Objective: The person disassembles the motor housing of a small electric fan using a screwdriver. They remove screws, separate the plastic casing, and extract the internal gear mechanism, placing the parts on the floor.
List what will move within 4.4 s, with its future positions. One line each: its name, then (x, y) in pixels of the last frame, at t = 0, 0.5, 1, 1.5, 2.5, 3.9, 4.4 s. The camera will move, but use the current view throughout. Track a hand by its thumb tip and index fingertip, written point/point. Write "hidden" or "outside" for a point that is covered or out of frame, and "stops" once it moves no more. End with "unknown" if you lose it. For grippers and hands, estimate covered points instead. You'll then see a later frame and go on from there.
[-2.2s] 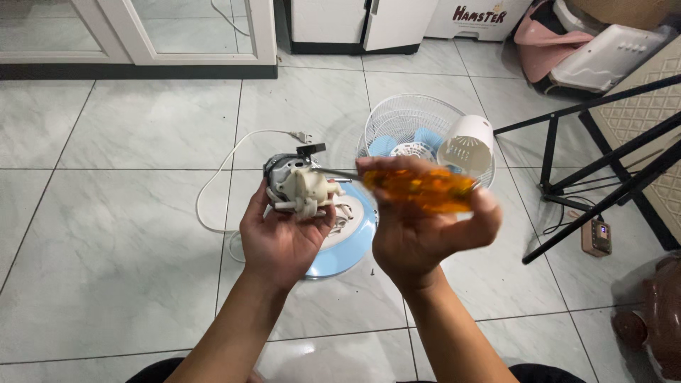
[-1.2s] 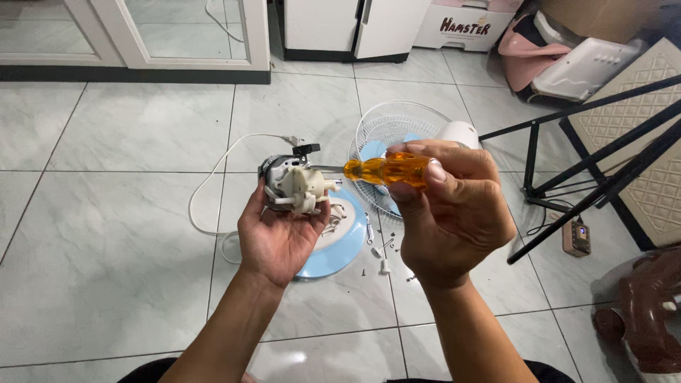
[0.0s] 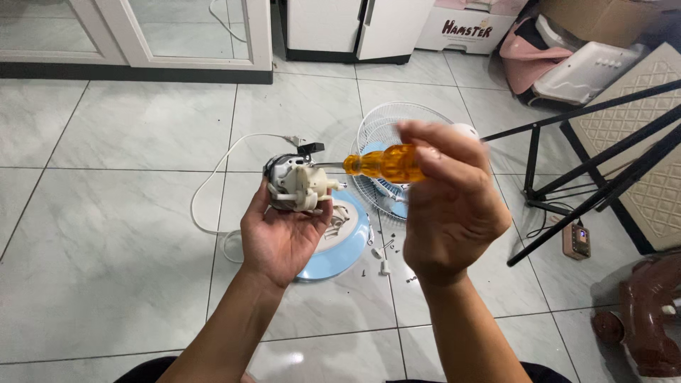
right hand: (415, 185)/(417, 162) (426, 162)/(424, 141) (423, 165)/(422, 145) (425, 170)/(426, 154) (436, 173)/(440, 141) (436, 177)/(441, 142) (426, 175)/(435, 145)

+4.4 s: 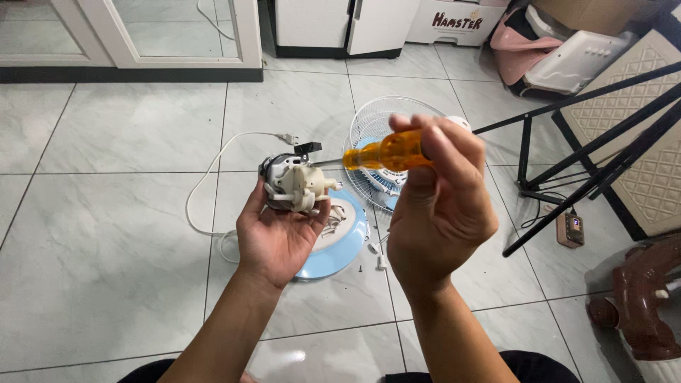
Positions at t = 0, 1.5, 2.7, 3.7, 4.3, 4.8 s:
orange-handled screwdriver: (378, 155) (392, 162) (411, 291) (407, 346) stops
metal fan motor: (281, 174) (283, 174) (280, 177) (282, 174) (294, 179) (309, 190)
cream plastic gearbox: (304, 186) (306, 187) (304, 188) (297, 188) (377, 182) (375, 192)
left hand: (258, 178)/(294, 170) (260, 180)/(295, 173) (258, 177)/(294, 169) (261, 179)/(301, 171) (258, 170)/(303, 168) (283, 167)/(316, 180)
right hand: (414, 165)/(421, 135) (366, 165)/(441, 131) (419, 275)/(435, 279) (281, 222)/(299, 164) (376, 186)/(365, 176) (384, 191)/(367, 183)

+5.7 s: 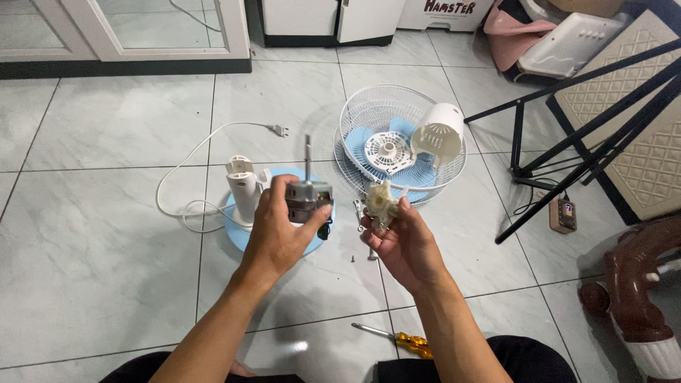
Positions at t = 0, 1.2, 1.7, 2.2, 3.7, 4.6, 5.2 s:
metal fan motor: (308, 198) (301, 208) (299, 209) (300, 218) stops
cream plastic gearbox: (381, 202) (368, 236) (403, 247) (405, 251) (419, 253) (430, 253) (443, 249)
left hand: (328, 209)/(296, 181) (310, 235)/(308, 202) (311, 230)/(312, 196) (325, 243)/(325, 206) (403, 257)/(405, 252) (406, 263)/(410, 258) (421, 250)/(425, 243)
right hand: (405, 198)/(375, 196) (364, 241)/(359, 229) (395, 258)/(400, 239) (398, 264)/(410, 240) (438, 248)/(416, 252) (448, 250)/(426, 250) (460, 248)/(439, 242)

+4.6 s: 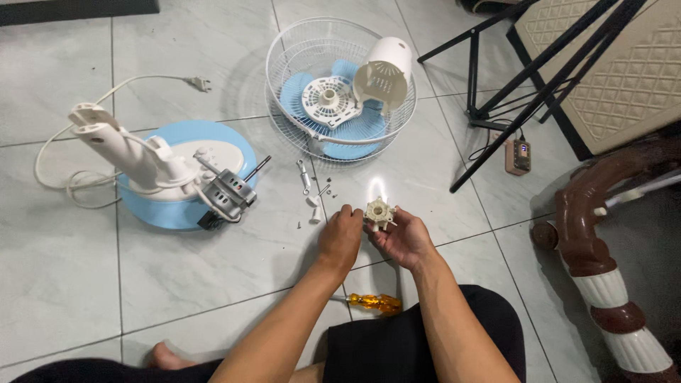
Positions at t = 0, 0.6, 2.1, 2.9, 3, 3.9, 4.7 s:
orange-handled screwdriver: (359, 301) (359, 301) (346, 286) (359, 165) (365, 167) (339, 218) (341, 220)
cream plastic gearbox: (379, 213) (391, 207) (249, 225) (231, 205) (234, 204) (242, 203) (237, 201)
left hand: (353, 227)/(357, 220) (367, 211)/(371, 203) (203, 225)/(264, 202) (187, 206)/(232, 170) (191, 200)/(237, 169) (206, 197)/(240, 171) (219, 199)/(233, 168)
right hand: (397, 207)/(375, 210) (408, 204)/(387, 200) (349, 294)/(350, 290) (358, 181)/(359, 167) (366, 185)/(365, 168) (337, 226)/(337, 212) (337, 232)/(336, 216)

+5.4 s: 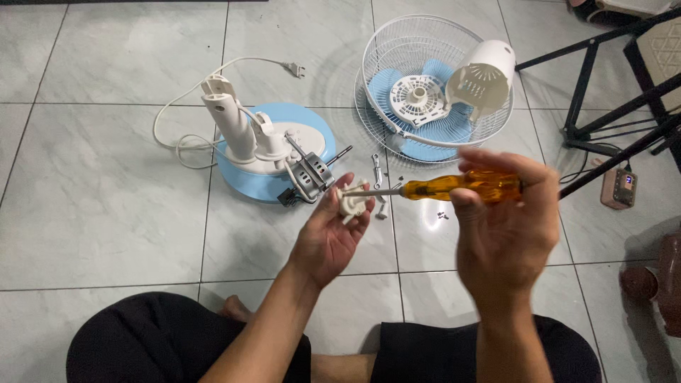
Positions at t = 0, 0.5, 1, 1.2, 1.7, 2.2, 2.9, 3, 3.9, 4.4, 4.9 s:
orange-handled screwdriver: (434, 189) (428, 191) (430, 188) (428, 179) (421, 175) (420, 170) (430, 178) (434, 178) (431, 175) (429, 168) (458, 162)
left hand: (332, 190)/(351, 180) (337, 196)/(356, 188) stops
right hand: (458, 183)/(486, 161) (475, 189)/(485, 173) (480, 179)/(493, 152) (490, 182)/(488, 150) (480, 170)/(476, 141) (489, 161)/(485, 134) (506, 182)/(507, 153) (511, 178)/(512, 150) (507, 178)/(521, 121) (486, 162)/(501, 112) (467, 156)/(507, 116)

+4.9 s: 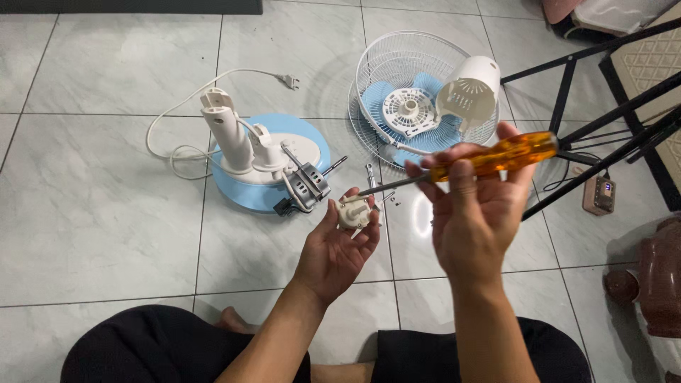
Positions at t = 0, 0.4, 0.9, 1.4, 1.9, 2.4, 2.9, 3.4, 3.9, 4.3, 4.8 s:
orange-handled screwdriver: (452, 170) (370, 204) (375, 200) (393, 224) (399, 237) (480, 190) (487, 201) (476, 207) (461, 206) stops
cream plastic gearbox: (354, 213) (346, 209) (345, 200) (336, 203) (343, 204) (351, 206) (362, 214) stops
left hand: (329, 201)/(356, 193) (327, 200)/(347, 184) (339, 202)/(345, 180) (323, 198)/(327, 181) (323, 197)/(338, 184) (329, 200)/(355, 181) (340, 211)/(363, 188) (339, 209)/(362, 186) (346, 216)/(361, 186) (341, 213)/(357, 190) (337, 212)/(353, 187)
right hand: (462, 164)/(496, 128) (350, 212)/(371, 215) (350, 210)/(358, 209) (385, 234)/(397, 232) (392, 253)/(401, 251) (490, 187)/(495, 161) (475, 202)/(579, 198) (456, 209)/(557, 213) (457, 221)/(526, 202) (483, 217)/(502, 190) (515, 215)/(520, 194)

